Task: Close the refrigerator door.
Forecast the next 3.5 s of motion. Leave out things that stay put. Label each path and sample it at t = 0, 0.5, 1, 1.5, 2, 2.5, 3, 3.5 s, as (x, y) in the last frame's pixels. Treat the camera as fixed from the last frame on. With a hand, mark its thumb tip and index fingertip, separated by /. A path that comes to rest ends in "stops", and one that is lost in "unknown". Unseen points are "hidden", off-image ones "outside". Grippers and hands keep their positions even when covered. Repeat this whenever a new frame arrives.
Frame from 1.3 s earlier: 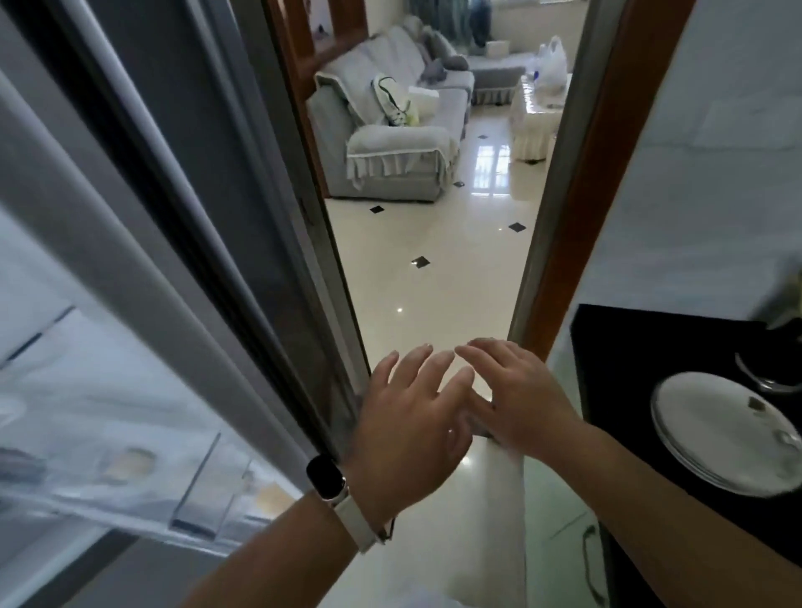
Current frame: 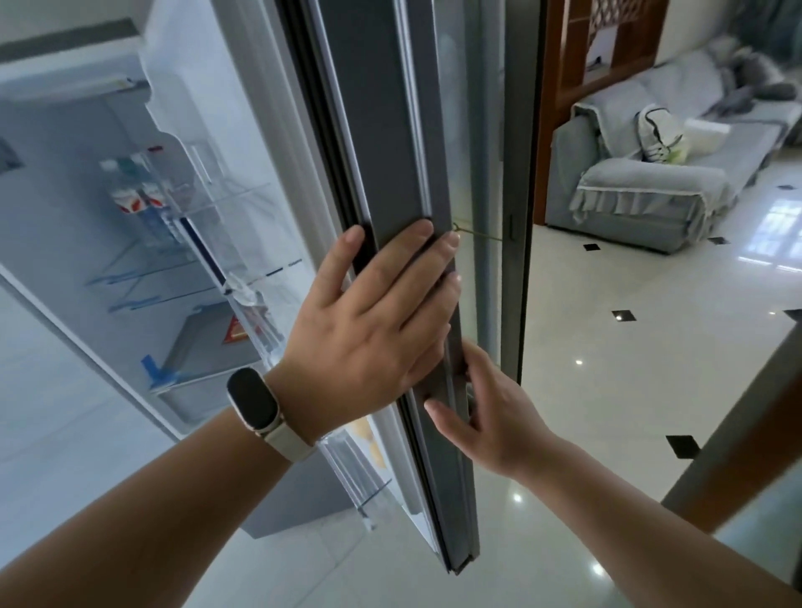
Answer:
gray refrigerator door: (357, 251) (245, 291) (87, 315) (80, 298) (77, 284) (105, 262) (121, 249) (147, 241)
left hand: (435, 308)/(436, 267) (220, 437)/(209, 376) outside outside outside outside (14, 338)/outside (58, 334)/(25, 303)
right hand: (425, 400)/(438, 339) (235, 489)/(265, 392) (16, 567)/(58, 459) outside (3, 392)/outside (36, 336)/(11, 307) (61, 309)/(41, 291) (88, 293)/(65, 276)

